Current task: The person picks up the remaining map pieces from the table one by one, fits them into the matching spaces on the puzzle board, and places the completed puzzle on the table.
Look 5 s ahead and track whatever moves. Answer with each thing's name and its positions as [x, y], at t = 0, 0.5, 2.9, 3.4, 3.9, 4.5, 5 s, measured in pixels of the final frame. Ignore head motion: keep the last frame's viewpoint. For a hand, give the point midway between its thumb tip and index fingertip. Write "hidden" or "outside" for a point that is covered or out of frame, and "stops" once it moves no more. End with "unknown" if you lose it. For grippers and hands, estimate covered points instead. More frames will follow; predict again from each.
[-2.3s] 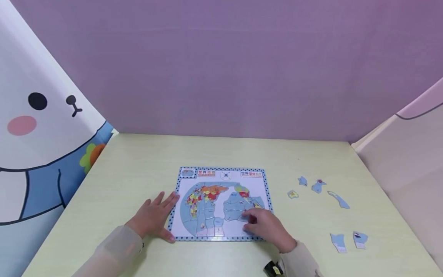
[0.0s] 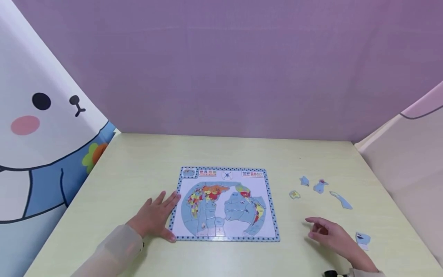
plain blue puzzle piece with white edge: hidden hidden [337, 243] [335, 242] [331, 241] [316, 237] [305, 233]
right hand: [306, 228] [325, 232] [335, 245] [332, 242] [329, 239] [320, 232] [311, 228]

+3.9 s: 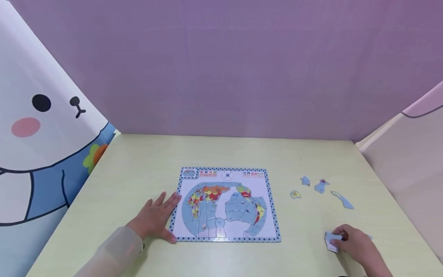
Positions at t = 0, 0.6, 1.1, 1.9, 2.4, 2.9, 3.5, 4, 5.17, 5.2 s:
plain blue puzzle piece with white edge: [333, 242] [317, 237] [306, 233] [287, 225] [278, 224] [267, 224] [259, 225] [252, 225] [236, 225] [235, 225]
right hand: [331, 240] [322, 233] [312, 228] [293, 221] [283, 220] [272, 219] [263, 220] [255, 220] [238, 219] [237, 220]

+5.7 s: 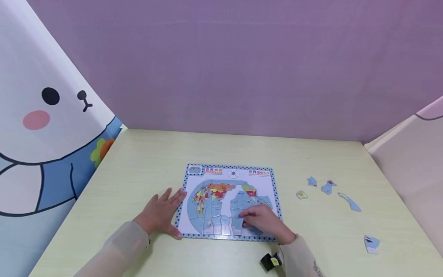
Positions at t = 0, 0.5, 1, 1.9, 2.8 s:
right hand: [239, 219] [237, 221] [235, 222] [250, 209] [358, 228]

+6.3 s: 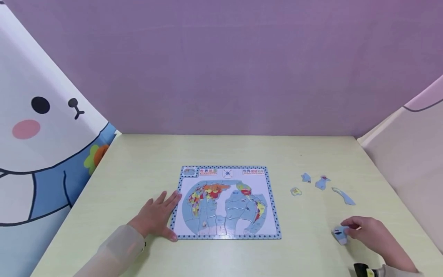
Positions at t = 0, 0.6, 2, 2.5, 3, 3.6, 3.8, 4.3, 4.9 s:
blue puzzle piece with dark ship picture: [341, 234] [318, 213] [276, 215] [264, 218] [250, 217] [242, 222] stops
right hand: [342, 229] [322, 214] [283, 214] [273, 215] [258, 214] [248, 218] [246, 218] stops

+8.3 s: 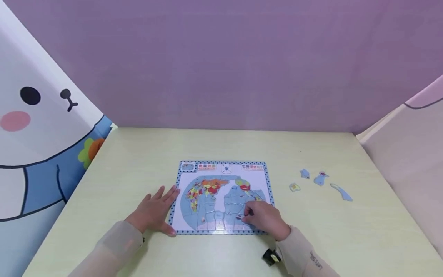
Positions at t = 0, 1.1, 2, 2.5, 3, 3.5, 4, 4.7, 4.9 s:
right hand: [243, 221] [258, 201] [277, 194] [285, 191] [291, 189] [295, 191] [294, 190] [293, 191] [292, 194]

